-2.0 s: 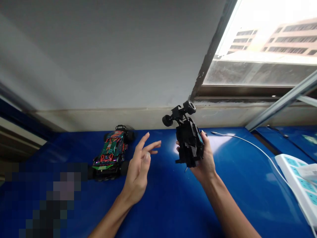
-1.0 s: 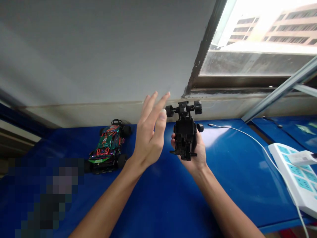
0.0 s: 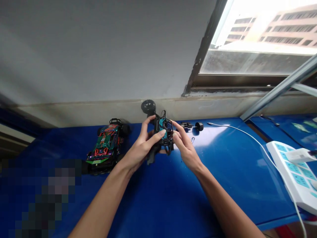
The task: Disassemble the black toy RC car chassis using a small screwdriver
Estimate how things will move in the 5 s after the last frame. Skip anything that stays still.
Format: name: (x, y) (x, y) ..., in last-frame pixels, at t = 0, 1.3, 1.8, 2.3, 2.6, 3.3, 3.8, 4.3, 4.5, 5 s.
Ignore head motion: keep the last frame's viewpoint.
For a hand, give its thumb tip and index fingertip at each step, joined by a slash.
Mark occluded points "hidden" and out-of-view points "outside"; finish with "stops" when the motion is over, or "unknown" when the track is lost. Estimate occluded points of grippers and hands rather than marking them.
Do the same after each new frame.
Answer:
black toy RC car chassis with teal body: (160, 132) (173, 111) (172, 108) (173, 111) (179, 121) (171, 122) (154, 140) (150, 139) (141, 131) (120, 124)
left hand: (165, 130)/(156, 115) (181, 128)/(183, 107) (179, 127)/(181, 103) (180, 130)/(182, 107) (188, 138)/(190, 119) (179, 133)/(175, 112) (151, 125)/(154, 117) (142, 129)/(146, 117) (135, 127)/(131, 113) (125, 124)/(107, 109)
right hand: (173, 134)/(171, 120) (199, 124)/(183, 118) (203, 124)/(186, 119) (202, 123)/(185, 117) (197, 124)/(177, 121) (184, 126)/(170, 118) (171, 131)/(167, 129) (173, 139)/(170, 137) (160, 163)/(155, 152) (145, 174)/(138, 155)

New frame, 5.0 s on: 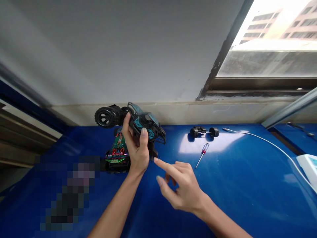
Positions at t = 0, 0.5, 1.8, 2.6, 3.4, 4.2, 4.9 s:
black toy RC car chassis with teal body: (139, 127) (144, 129) (181, 149) (182, 155) (181, 154) (179, 153) (177, 150)
small screwdriver with translucent red handle: (203, 152) (203, 152) (210, 151) (214, 146) (218, 147) (219, 156) (209, 168)
left hand: (144, 128)/(127, 112) (151, 130)/(137, 114) (167, 149)/(191, 145) (167, 145)/(187, 147) (190, 188)/(189, 159) (188, 185)/(185, 158) (187, 181)/(184, 154)
right hand: (161, 178)/(154, 158) (165, 171)/(159, 161) (206, 143)/(208, 142) (215, 137)/(217, 134) (219, 142)/(238, 142) (218, 150)/(243, 148) (205, 165)/(218, 162)

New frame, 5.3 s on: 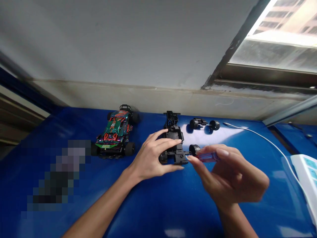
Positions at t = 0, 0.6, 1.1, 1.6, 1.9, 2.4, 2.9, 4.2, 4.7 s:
small screwdriver with translucent red handle: (201, 157) (196, 157) (196, 148) (196, 151) (195, 153) (193, 151) (196, 151) (195, 154) (194, 154)
right hand: (190, 157)/(214, 153) (187, 158)/(210, 150) (189, 154)/(212, 139) (186, 154)/(209, 139) (186, 156)/(209, 143) (187, 156)/(211, 137) (186, 152)/(210, 139) (184, 154)/(210, 145) (182, 157)/(208, 142)

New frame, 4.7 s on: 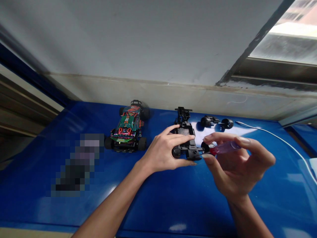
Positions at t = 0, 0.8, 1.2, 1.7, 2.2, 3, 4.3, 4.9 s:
small screwdriver with translucent red handle: (218, 149) (219, 148) (218, 144) (215, 144) (218, 143) (219, 144) (218, 146) (217, 146)
right hand: (200, 153)/(241, 137) (201, 151)/(244, 135) (209, 150)/(244, 130) (208, 151)/(246, 128) (209, 151)/(245, 128) (205, 150)/(235, 130) (204, 152)/(238, 131) (206, 153)/(242, 133)

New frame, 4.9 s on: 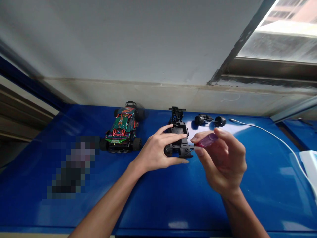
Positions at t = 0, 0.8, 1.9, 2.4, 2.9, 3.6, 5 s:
small screwdriver with translucent red handle: (203, 143) (205, 142) (204, 139) (203, 139) (203, 138) (209, 138) (205, 143)
right hand: (195, 150)/(222, 129) (196, 149)/(218, 127) (198, 148)/(219, 124) (198, 148)/(220, 123) (197, 148)/(218, 123) (205, 145)/(227, 121) (196, 150)/(222, 125)

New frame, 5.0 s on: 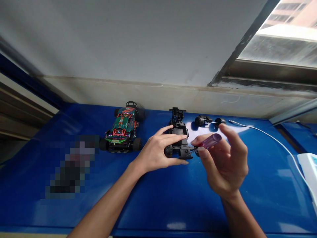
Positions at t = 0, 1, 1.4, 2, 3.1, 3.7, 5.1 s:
right hand: (196, 151)/(223, 127) (198, 150)/(218, 127) (197, 150)/(223, 126) (198, 150)/(219, 126) (197, 150)/(218, 126) (194, 151)/(215, 129) (195, 150)/(221, 129)

